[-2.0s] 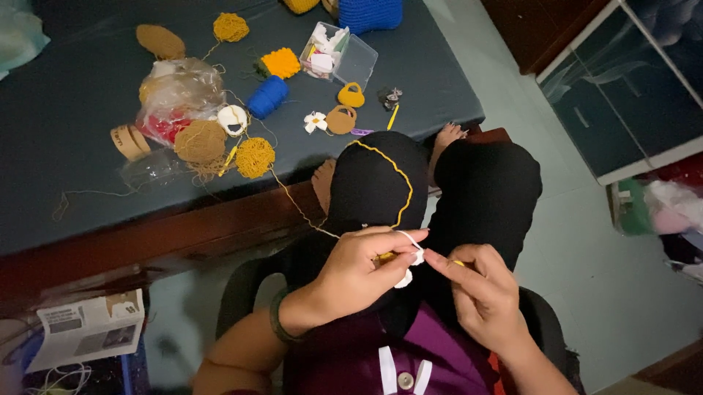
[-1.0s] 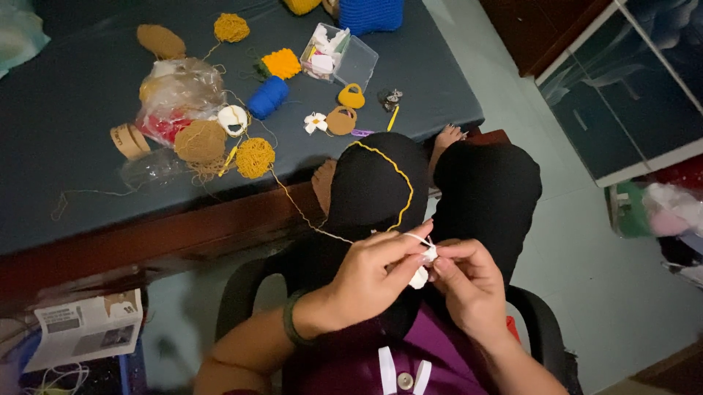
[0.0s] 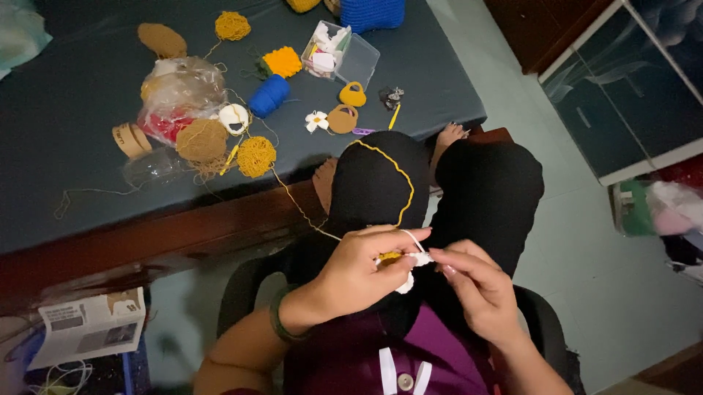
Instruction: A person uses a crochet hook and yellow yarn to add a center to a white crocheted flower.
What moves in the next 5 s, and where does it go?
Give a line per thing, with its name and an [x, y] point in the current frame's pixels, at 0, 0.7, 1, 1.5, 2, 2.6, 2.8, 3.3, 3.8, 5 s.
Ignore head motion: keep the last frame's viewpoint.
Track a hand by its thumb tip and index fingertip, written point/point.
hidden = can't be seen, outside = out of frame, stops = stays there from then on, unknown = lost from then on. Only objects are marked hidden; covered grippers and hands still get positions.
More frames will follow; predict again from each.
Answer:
white and yellow crocheted flower: [404, 264] [408, 263] [410, 265] [420, 263] [402, 258] [402, 262] [403, 262] [403, 262] [407, 260] [401, 253]
left hand: [409, 258]/[421, 254] [413, 255]/[424, 250] [414, 256]/[426, 249] [417, 253]/[426, 251] [402, 251]/[411, 253] [399, 261]/[419, 251] [401, 262]/[418, 254] [407, 260]/[423, 246] [411, 260]/[427, 237] [400, 253]/[422, 239]
right hand: [448, 270]/[430, 255] [461, 265]/[435, 254] [454, 266]/[435, 255] [440, 260]/[438, 257] [447, 265]/[428, 253] [464, 269]/[435, 259] [466, 267]/[434, 260] [459, 265]/[434, 256] [456, 265]/[434, 253] [450, 266]/[430, 253]

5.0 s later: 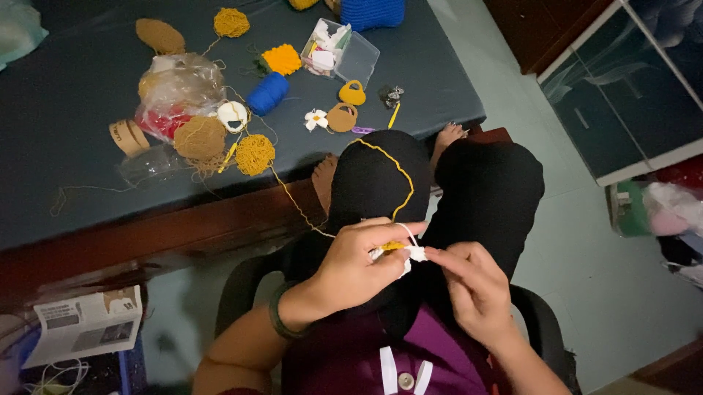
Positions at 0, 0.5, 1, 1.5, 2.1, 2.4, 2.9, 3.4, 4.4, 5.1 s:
white and yellow crocheted flower: [401, 252] [405, 259] [405, 260] [407, 259] [416, 256] [405, 257] [407, 256] [410, 259] [407, 259] [421, 253]
left hand: [399, 252]/[421, 238] [409, 258]/[428, 236] [407, 258]/[426, 241] [413, 259]/[429, 234] [419, 255]/[430, 238] [410, 257]/[420, 250] [409, 259]/[429, 234] [416, 261]/[428, 220] [409, 257]/[421, 251] [414, 252]/[432, 228]
right hand: [449, 265]/[429, 252] [450, 268]/[430, 251] [466, 267]/[433, 257] [452, 265]/[434, 252] [443, 264]/[437, 258] [451, 263]/[433, 252] [446, 269]/[433, 250] [447, 267]/[436, 253] [456, 266]/[434, 254] [438, 263]/[435, 255]

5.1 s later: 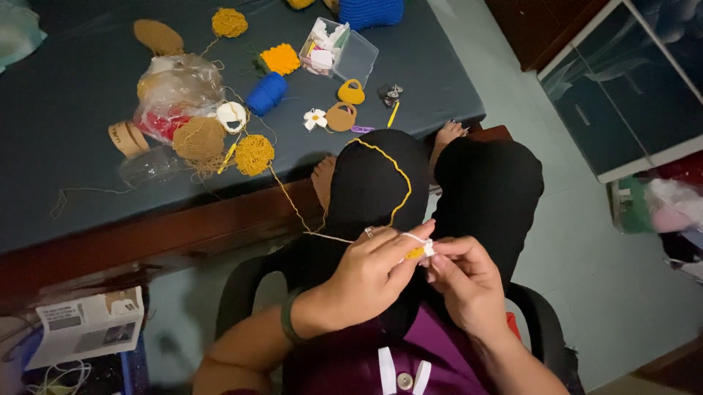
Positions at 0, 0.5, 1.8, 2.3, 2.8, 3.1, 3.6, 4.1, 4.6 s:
white and yellow crocheted flower: [420, 251] [405, 254] [403, 251] [397, 243] [397, 244] [399, 246] [409, 262] stops
right hand: [437, 261]/[434, 254] [455, 261]/[433, 248] [443, 266]/[427, 249] [436, 274]/[427, 255] [436, 273]/[423, 250] [434, 270]/[419, 240] [448, 262]/[424, 248] [458, 266]/[428, 251] [450, 265]/[429, 249]

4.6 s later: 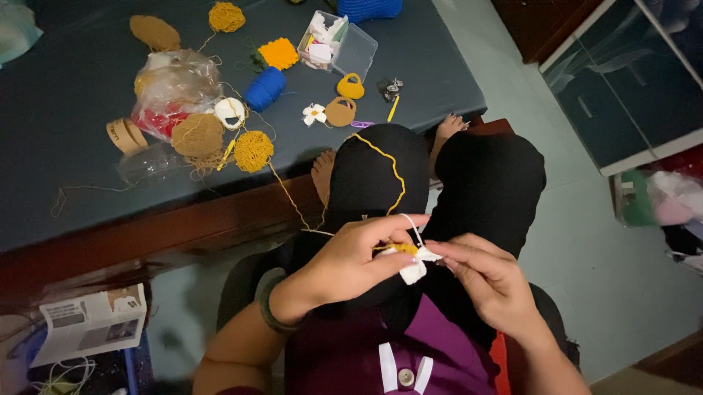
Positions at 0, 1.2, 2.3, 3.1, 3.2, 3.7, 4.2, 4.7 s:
left hand: [412, 257]/[428, 219] [411, 253]/[427, 225] [406, 248]/[426, 220] [405, 243]/[419, 205] [410, 247]/[423, 207] stops
right hand: [450, 263]/[429, 247] [450, 264]/[428, 249] [450, 260]/[425, 243] [450, 258]/[426, 245] [446, 255]/[430, 238] [426, 254]/[423, 256] [426, 260]/[424, 263] [445, 256]/[432, 237]

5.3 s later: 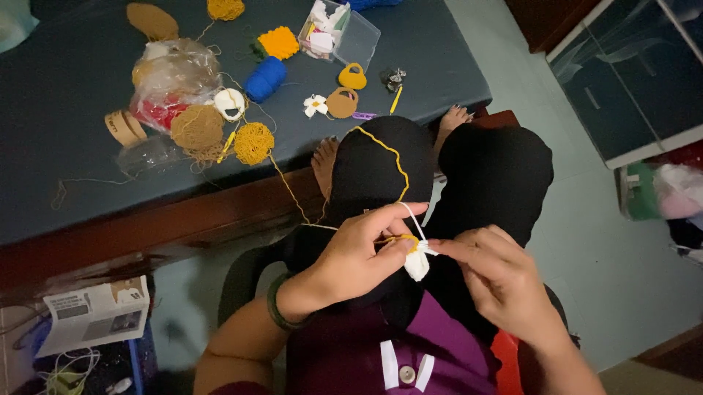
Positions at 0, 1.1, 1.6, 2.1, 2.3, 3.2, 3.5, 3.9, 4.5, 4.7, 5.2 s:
white and yellow crocheted flower: [415, 256] [415, 238] [411, 243] [408, 246] [429, 242] [403, 244] [400, 247] [400, 246] [405, 248] [405, 247] [414, 238]
white yarn strand: [414, 219] [400, 207] [410, 214] [413, 220] [418, 230] [409, 218] [411, 223] [412, 224] [417, 229] [417, 229] [416, 217]
left hand: [407, 243]/[426, 206] [414, 239]/[411, 198] [412, 241]/[412, 233] [409, 246]/[431, 217] [411, 238]/[436, 225] [406, 250]/[425, 218] [405, 252]/[428, 224] [405, 254]/[430, 225] [411, 252]/[430, 235] [417, 247]/[422, 246] [415, 241]/[419, 238]
right hand: [463, 254]/[431, 245] [451, 244]/[434, 234] [449, 255]/[427, 240] [446, 254]/[421, 234] [444, 245]/[425, 235] [452, 255]/[461, 233] [455, 260]/[454, 240] [453, 260]/[455, 239] [454, 262]/[431, 241] [455, 261]/[429, 243] [443, 248]/[445, 235]

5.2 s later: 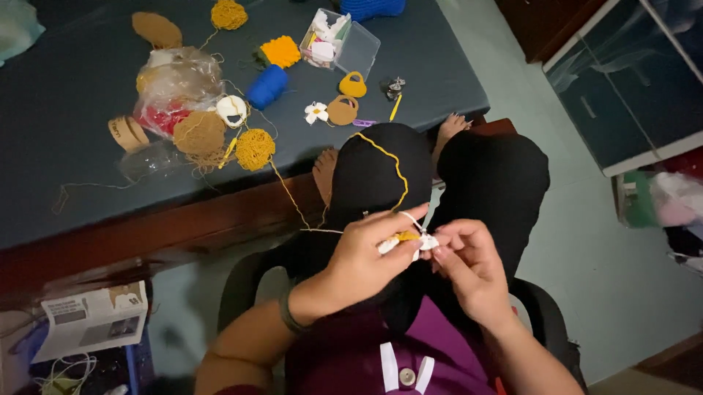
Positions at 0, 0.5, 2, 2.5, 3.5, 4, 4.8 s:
white and yellow crocheted flower: [411, 241] [401, 248] [421, 243] [401, 245] [404, 253] [407, 244] [400, 255]
white yarn strand: [413, 221] [410, 226] [417, 228] [410, 226] [417, 235] [411, 223] [414, 238]
left hand: [412, 244]/[416, 241] [405, 254]/[408, 253] [417, 242]/[428, 230] [405, 252]/[409, 250] [419, 252]/[430, 237] [415, 248]/[416, 246] [409, 262]/[430, 239]
right hand: [440, 251]/[442, 239] [448, 262]/[459, 241] [439, 250]/[433, 245] [447, 258]/[457, 241] [451, 264]/[425, 248] [443, 255]/[446, 244] [454, 268]/[460, 253]

